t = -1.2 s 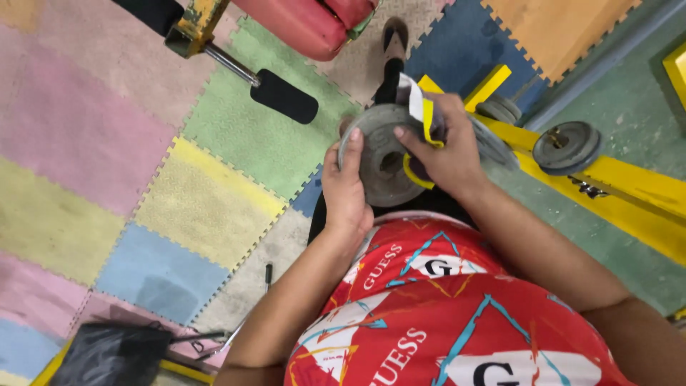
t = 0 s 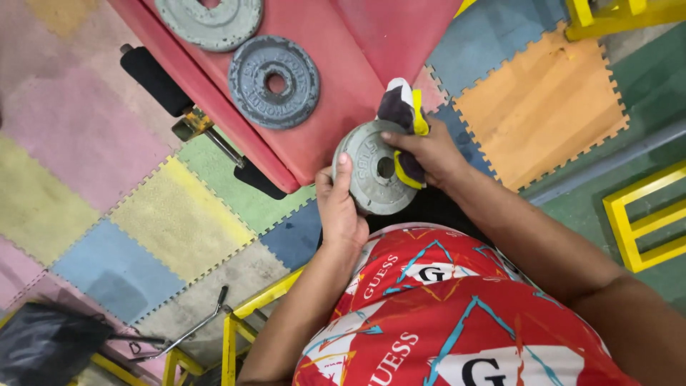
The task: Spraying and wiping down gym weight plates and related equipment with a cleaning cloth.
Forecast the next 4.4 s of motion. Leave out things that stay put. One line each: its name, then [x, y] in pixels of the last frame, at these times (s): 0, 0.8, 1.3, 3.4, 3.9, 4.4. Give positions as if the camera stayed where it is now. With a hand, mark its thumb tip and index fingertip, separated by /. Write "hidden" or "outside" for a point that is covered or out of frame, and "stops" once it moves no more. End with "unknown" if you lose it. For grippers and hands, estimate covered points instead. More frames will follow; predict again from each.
small gray weight plate: [381, 167] [381, 143] [437, 60] hidden hidden hidden
small gray weight plate: hidden [338, 140] [390, 70] outside outside outside
dark cleaning cloth with yellow and white trim: [403, 123] [407, 101] outside hidden hidden hidden
left hand: [339, 159]/[344, 168] [334, 125]/[332, 146] [373, 69]/[382, 95] outside outside outside
right hand: [387, 136]/[388, 120] [388, 110]/[392, 102] [439, 21]/[437, 8] unknown

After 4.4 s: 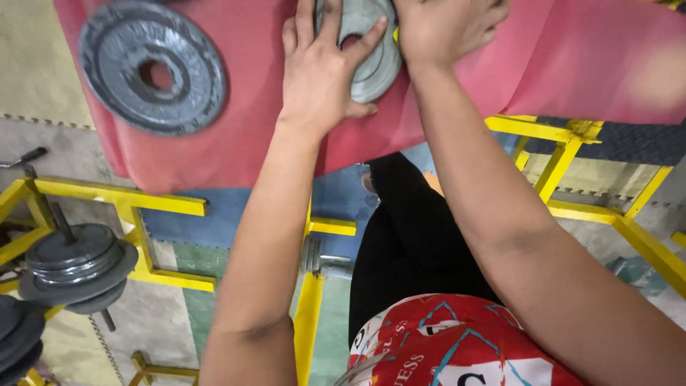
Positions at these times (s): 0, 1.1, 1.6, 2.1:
small gray weight plate: [356, 45] [355, 66] stops
dark cleaning cloth with yellow and white trim: hidden [382, 22] [283, 190] [255, 323]
left hand: [367, 108]/[384, 20] [367, 101]/[343, 36] [298, 210]/[263, 190] [284, 312]/[242, 322]

